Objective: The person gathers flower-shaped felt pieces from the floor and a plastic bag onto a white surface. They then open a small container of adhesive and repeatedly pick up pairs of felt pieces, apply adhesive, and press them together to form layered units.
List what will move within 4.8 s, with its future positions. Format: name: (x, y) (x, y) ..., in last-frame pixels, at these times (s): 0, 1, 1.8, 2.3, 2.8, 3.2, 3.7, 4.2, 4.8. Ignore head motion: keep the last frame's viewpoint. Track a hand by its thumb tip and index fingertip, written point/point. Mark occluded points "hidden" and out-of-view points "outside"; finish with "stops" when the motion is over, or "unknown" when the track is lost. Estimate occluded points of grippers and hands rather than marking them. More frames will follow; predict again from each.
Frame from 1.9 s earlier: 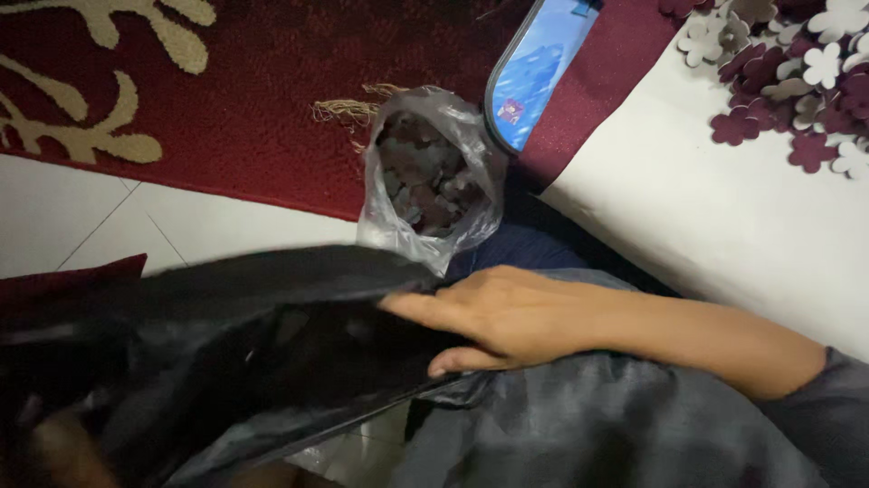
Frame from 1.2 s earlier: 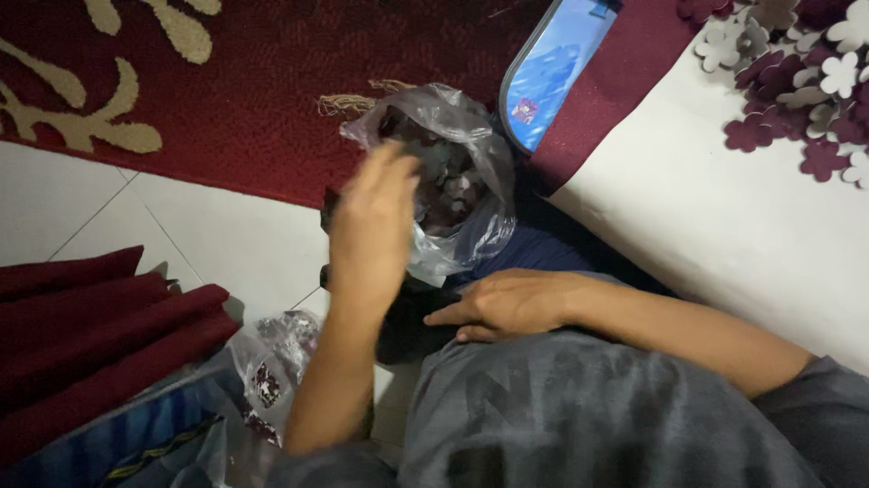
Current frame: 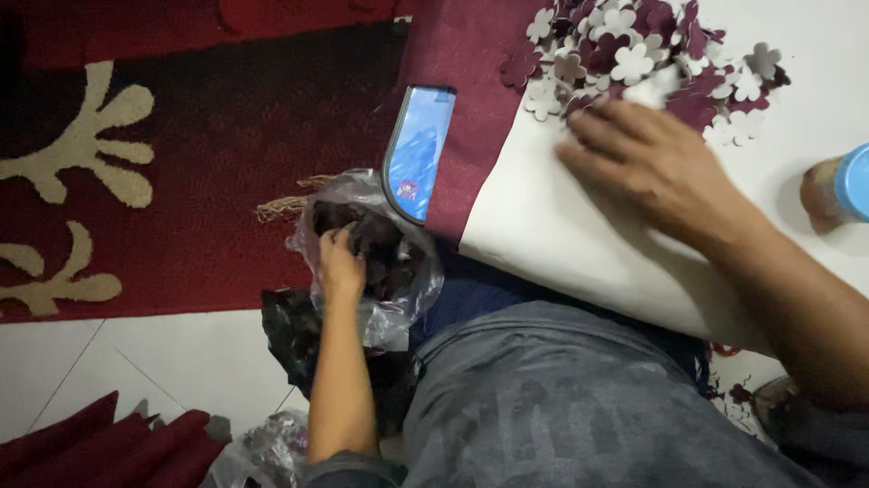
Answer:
bunch of dark brown and grey flower pieces: (367, 244) (337, 214) (574, 140) stops
small clear jar of amber adhesive: (835, 192) (835, 192) (864, 186) (753, 214) (735, 231) (730, 228) (726, 223) (736, 227) (722, 201)
round blue lid: (857, 182) hidden outside (789, 204) (793, 223) outside (793, 167) (804, 133) (804, 133)
left hand: (362, 254)/(353, 223) (323, 205)/(329, 184) (566, 153)/(516, 72) (582, 190)/(542, 120) (700, 260)/(711, 183) (692, 267)/(698, 189) (687, 267)/(679, 178) (697, 265)/(710, 184) (687, 248)/(691, 151)
right hand: (598, 167)/(564, 142) (621, 204)/(634, 160) (801, 206)/outside (696, 230)/(787, 150) (688, 255)/(733, 176) outside/(868, 205) (755, 172)/(726, 150) (786, 209)/(786, 179) (754, 215)/(765, 163)

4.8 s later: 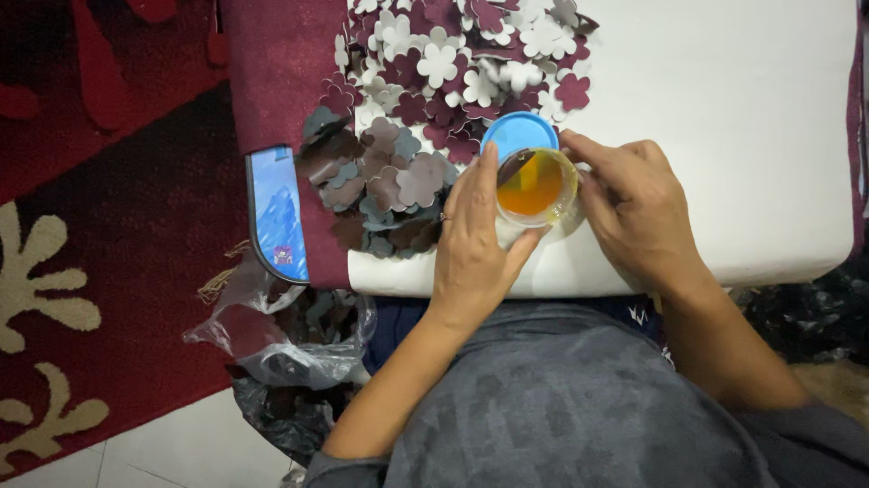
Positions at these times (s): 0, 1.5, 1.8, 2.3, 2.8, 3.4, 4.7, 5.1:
small maroon flower piece with white back: hidden hidden hidden hidden (508, 64) (491, 144) (514, 220) (523, 237)
left hand: (540, 233)/(486, 149) (483, 147)/(480, 115) (514, 101)/(510, 83) (506, 101)/(509, 72) (507, 83)/(516, 47) (477, 158)/(474, 141) (495, 233)/(477, 164) (494, 245)/(485, 178)
right hand: (584, 183)/(567, 133) (509, 233)/(538, 171) (510, 229)/(538, 167) (529, 243)/(554, 174) (531, 287)/(551, 218) (618, 270)/(581, 254) (546, 239)/(518, 222) (575, 220)/(578, 194)

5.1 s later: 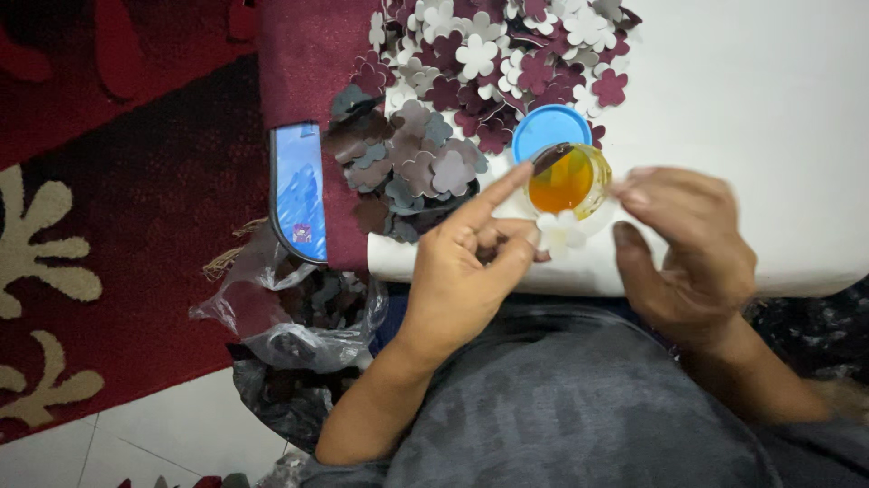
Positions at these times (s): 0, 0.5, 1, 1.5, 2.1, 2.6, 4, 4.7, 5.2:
small maroon flower piece with white back: (559, 233) (565, 250) (546, 248) (544, 249) (537, 253) (527, 263) (497, 263) (489, 260) (495, 263)
dark brown flower piece: hidden hidden hidden hidden (434, 220) (473, 240) (492, 252) (488, 251) (495, 254)
left hand: (529, 240)/(523, 171) (454, 234)/(453, 210) (440, 178)/(429, 161) (450, 221)/(432, 210) (447, 225)/(447, 216) (467, 233)/(462, 222) (490, 255)/(471, 189) (493, 255)/(444, 185) (496, 257)/(439, 183)
right hand: (616, 220)/(627, 192) (598, 249)/(623, 197) (581, 246)/(600, 194) (578, 244)/(594, 197) (574, 248)/(588, 205) (567, 258)/(580, 191) (536, 258)/(532, 156) (532, 261)/(538, 166) (525, 263)/(531, 165)

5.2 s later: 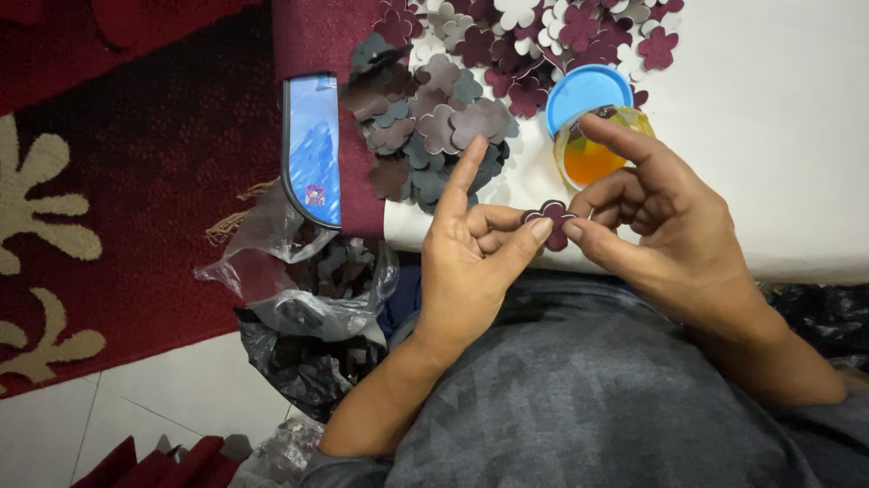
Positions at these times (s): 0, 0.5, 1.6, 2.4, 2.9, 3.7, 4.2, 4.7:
small maroon flower piece with white back: (550, 226) (557, 228) (586, 235) (699, 139) (775, 74) stops
dark brown flower piece: (550, 217) (556, 217) (581, 230) (694, 137) (769, 75) stops
small maroon flower piece with white back: hidden hidden hidden hidden (543, 78) (559, 166) (564, 181) (568, 237)
left hand: (538, 225)/(477, 142) (536, 226)/(481, 146) (567, 248)/(518, 152) (546, 110)/(541, 86) (532, 97)/(531, 88) (536, 165)/(555, 150) (541, 175)/(559, 157) (548, 224)/(557, 195)
right hand: (571, 232)/(586, 123) (576, 235)/(595, 125) (615, 232)/(651, 120) (713, 101)/(742, 48) (659, 160)/(654, 125) (610, 196)/(570, 172) (635, 180)/(611, 156) (598, 237)/(635, 156)

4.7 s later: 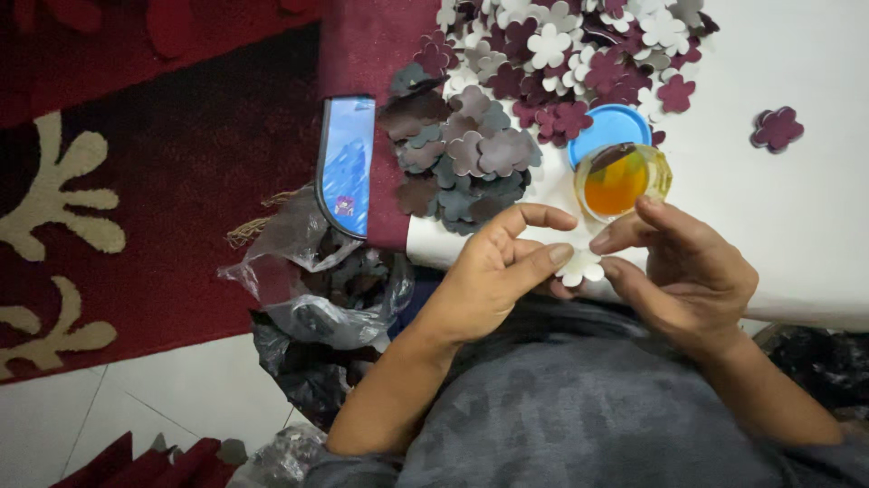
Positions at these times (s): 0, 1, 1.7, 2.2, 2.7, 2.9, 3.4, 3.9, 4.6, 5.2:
small maroon flower piece with white back: (580, 266) (548, 274) (537, 279) (516, 255) (505, 249) (522, 274) (559, 280) (559, 279) (552, 291) (550, 274)
dark brown flower piece: hidden hidden hidden hidden (431, 183) (473, 210) (536, 244) (548, 269) (544, 279) (547, 264)
left hand: (562, 252)/(571, 226) (399, 137)/(394, 122) (441, 195)/(442, 181) (485, 215)/(488, 200) (415, 199)/(418, 185) (460, 211)/(455, 198) (531, 248)/(529, 197) (507, 237)/(520, 195) (518, 245)/(517, 193) (536, 272)/(493, 179)
right hand: (608, 267)/(646, 196) (573, 273)/(593, 208) (560, 275)/(566, 213) (533, 256)/(530, 196) (522, 250)/(518, 175) (543, 273)/(557, 181) (585, 279)/(611, 169) (582, 278)/(596, 162) (571, 291)/(565, 177) (582, 274)/(607, 155)

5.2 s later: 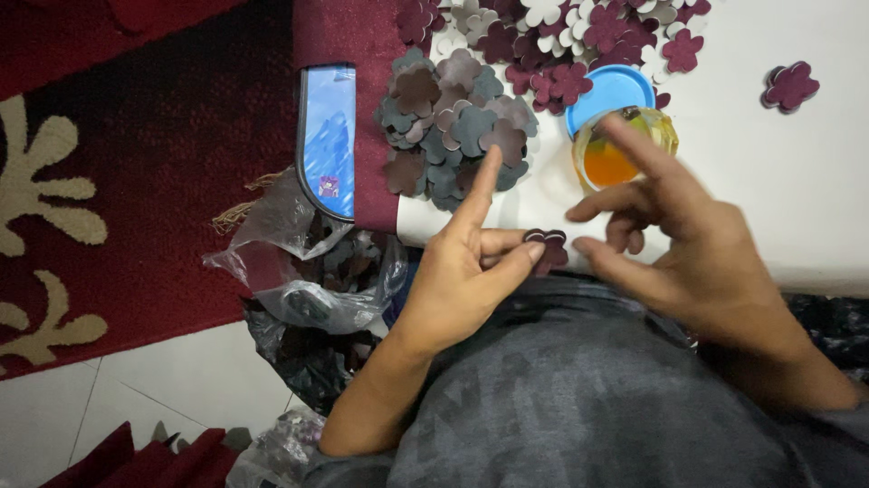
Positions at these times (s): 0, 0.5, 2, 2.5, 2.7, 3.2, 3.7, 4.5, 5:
small maroon flower piece with white back: (547, 252) (553, 234) (563, 228) (562, 227) (563, 229) (562, 230) (553, 234) stops
dark brown flower piece: (545, 241) (553, 222) (563, 217) (562, 216) (562, 216) (562, 218) (552, 221) stops
left hand: (533, 250)/(485, 151) (536, 234)/(459, 138) (548, 249)/(458, 144) (542, 246)/(455, 145) (546, 256)/(453, 144) (547, 259)/(456, 145) (538, 245)/(459, 146) (537, 238)/(478, 143) (534, 236)/(470, 139)
right hand: (582, 251)/(610, 119) (574, 240)/(609, 112) (571, 236)/(594, 128) (571, 233)/(591, 134) (571, 230)/(593, 131) (567, 234)/(594, 127) (607, 204)/(628, 111) (571, 246)/(587, 131) (585, 228)/(608, 117)

